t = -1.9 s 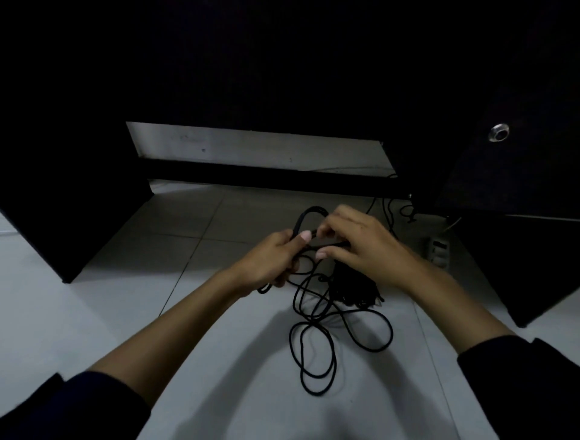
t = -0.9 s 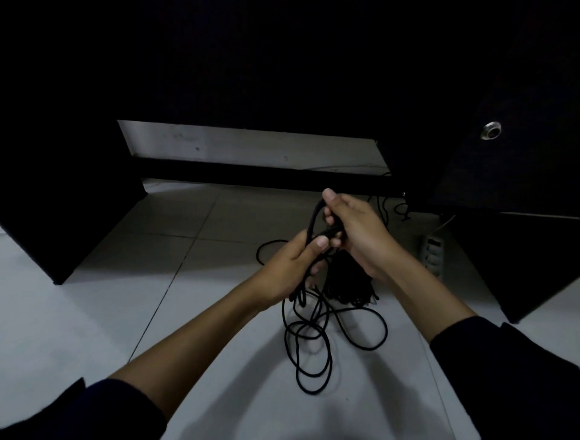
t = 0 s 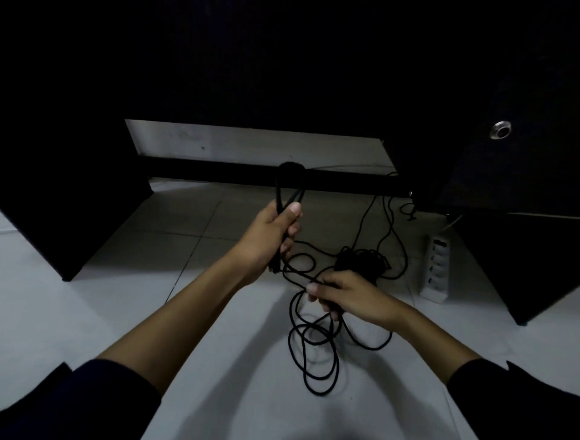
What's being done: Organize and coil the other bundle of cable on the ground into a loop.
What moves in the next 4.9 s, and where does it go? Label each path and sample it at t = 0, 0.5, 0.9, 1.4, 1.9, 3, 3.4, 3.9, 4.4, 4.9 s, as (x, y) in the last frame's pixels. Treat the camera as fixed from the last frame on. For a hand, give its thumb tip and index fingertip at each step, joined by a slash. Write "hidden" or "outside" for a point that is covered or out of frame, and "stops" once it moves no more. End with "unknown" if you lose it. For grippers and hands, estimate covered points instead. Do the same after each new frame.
long black cable: (283, 227) (302, 247) (300, 248) (306, 249) (305, 237) (296, 235) (272, 229) (295, 249) (292, 253) (297, 255)
left hand: (298, 207)/(297, 218) (316, 233)/(319, 240) (326, 245)/(312, 254) (324, 246)/(333, 250) (321, 229)/(330, 230) (314, 213)/(313, 230) (291, 208)/(287, 224) (314, 233)/(317, 252) (325, 249)/(306, 260) (320, 244)/(306, 268)
right hand: (311, 278)/(312, 297) (302, 259)/(309, 268) (328, 241)/(330, 235) (342, 215)/(339, 229) (327, 212)/(311, 222) (309, 273)/(290, 233) (313, 293)/(314, 305) (289, 268)/(310, 252) (331, 247)/(335, 238) (334, 211)/(331, 205)

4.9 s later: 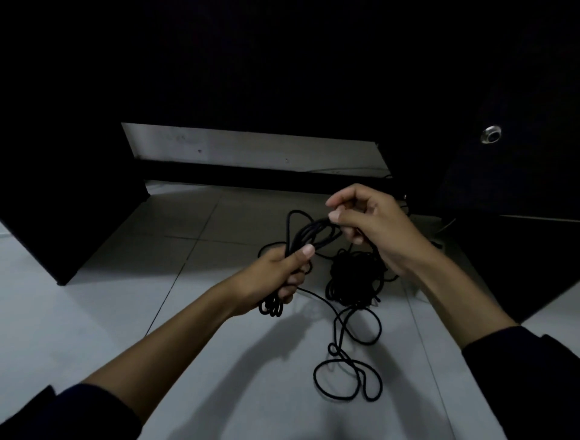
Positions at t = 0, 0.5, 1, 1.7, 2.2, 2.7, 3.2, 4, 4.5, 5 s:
long black cable: (293, 259) (294, 253) (290, 249) (292, 253) (298, 255) (303, 256) (335, 241) (329, 253) (331, 248) (353, 230)
left hand: (315, 247)/(302, 271) (310, 231)/(326, 234) (302, 228)/(322, 235) (317, 245)/(319, 252) (322, 265)/(324, 261) (327, 265)/(328, 263) (318, 327)/(314, 330) (330, 275)/(307, 235) (300, 241)/(293, 240) (294, 244)/(293, 259)
right hand: (328, 215)/(326, 208) (336, 205)/(337, 205) (326, 229)/(320, 209) (312, 230)/(315, 229) (292, 234)/(279, 242) (290, 234)/(279, 241) (329, 203)/(324, 218) (303, 231)/(295, 245) (305, 227)/(301, 252) (328, 210)/(346, 239)

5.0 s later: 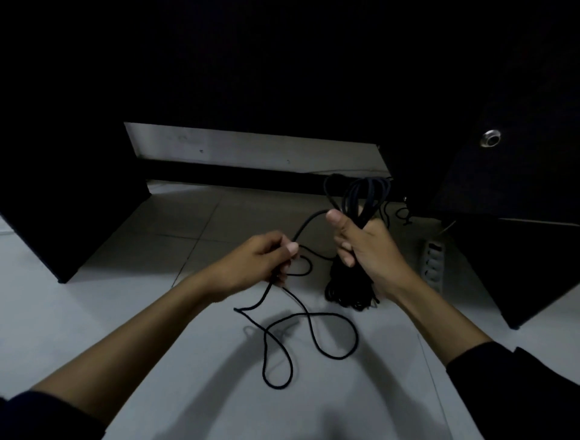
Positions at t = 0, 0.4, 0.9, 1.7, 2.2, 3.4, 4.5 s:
long black cable: (353, 231) (333, 246) (323, 251) (354, 220) (351, 236) (336, 251) (326, 258)
left hand: (295, 245)/(293, 259) (306, 217)/(316, 227) (312, 215)/(306, 214) (319, 281)/(318, 301) (298, 262)/(297, 269) (300, 210)/(299, 198) (315, 208)/(299, 197)
right hand: (328, 211)/(346, 240) (306, 228)/(300, 242) (296, 235)/(289, 247) (364, 184)/(350, 202) (331, 203)/(339, 227) (302, 238)/(307, 257) (299, 242)/(304, 258)

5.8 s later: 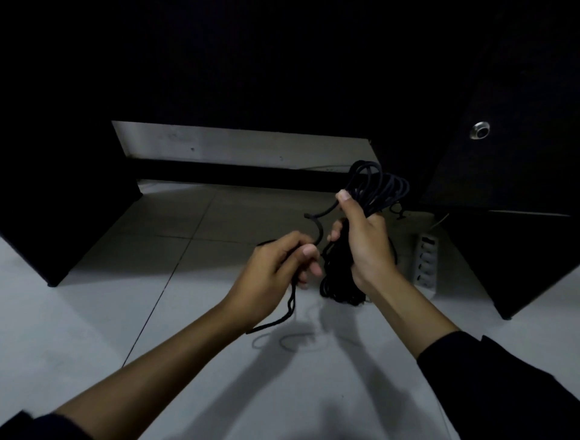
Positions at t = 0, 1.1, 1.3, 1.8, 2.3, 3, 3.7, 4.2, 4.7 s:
long black cable: (352, 222) (347, 232) (344, 233) (334, 239) (332, 241) (322, 247) (345, 223) (349, 214) (350, 222)
left hand: (311, 246)/(317, 258) (299, 242)/(302, 246) (313, 240)/(316, 242) (314, 242)/(298, 229) (284, 190)/(282, 201) (303, 192)/(299, 192) (312, 234)/(317, 250) (314, 284)/(314, 293) (282, 251)/(286, 260)
right hand: (340, 192)/(336, 222) (322, 203)/(322, 223) (321, 202)/(321, 231) (310, 210)/(313, 244) (302, 219)/(316, 247) (291, 239)/(297, 247) (320, 199)/(330, 228) (340, 183)/(331, 196) (328, 191)/(336, 213)

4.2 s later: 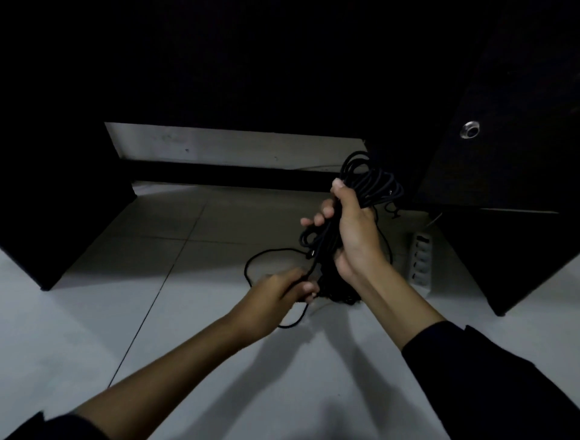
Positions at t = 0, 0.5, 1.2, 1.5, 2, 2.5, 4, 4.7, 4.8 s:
long black cable: (343, 213) (344, 221) (331, 228) (327, 232) (316, 238) (301, 249) (300, 244) (267, 240) (250, 236)
left hand: (309, 284)/(309, 293) (276, 251)/(281, 260) (301, 222)/(292, 240) (295, 216)/(285, 230) (280, 202)/(275, 177) (286, 193)/(274, 171) (312, 227)/(315, 223) (281, 207)/(267, 230) (266, 202)/(252, 227)
right hand: (333, 182)/(324, 196) (322, 191)/(329, 212) (306, 208)/(301, 233) (300, 213)/(305, 238) (289, 232)/(288, 238) (275, 240)/(280, 255) (332, 194)/(280, 216) (288, 245)/(259, 275) (283, 261)/(279, 297)

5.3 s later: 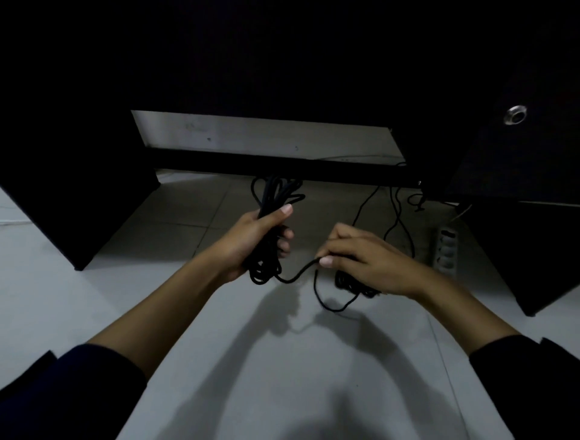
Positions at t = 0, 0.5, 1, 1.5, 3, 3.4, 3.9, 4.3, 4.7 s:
long black cable: (269, 230) (286, 248) (283, 248) (276, 228) (276, 228) (307, 239) (315, 242) (322, 248) (332, 248)
left hand: (293, 208)/(293, 220) (319, 230)/(316, 254) (314, 239)/(301, 249) (298, 218)/(303, 229) (299, 213)/(293, 223) (331, 228)/(336, 234) (344, 241)/(334, 248) (347, 240)/(340, 251) (345, 239)/(345, 246)
right hand: (318, 262)/(313, 266) (295, 251)/(325, 228) (320, 228)/(333, 223) (322, 205)/(311, 203) (327, 273)/(322, 273) (321, 265)/(332, 233) (340, 248)/(345, 224) (354, 228)/(358, 223) (381, 246)/(384, 234)

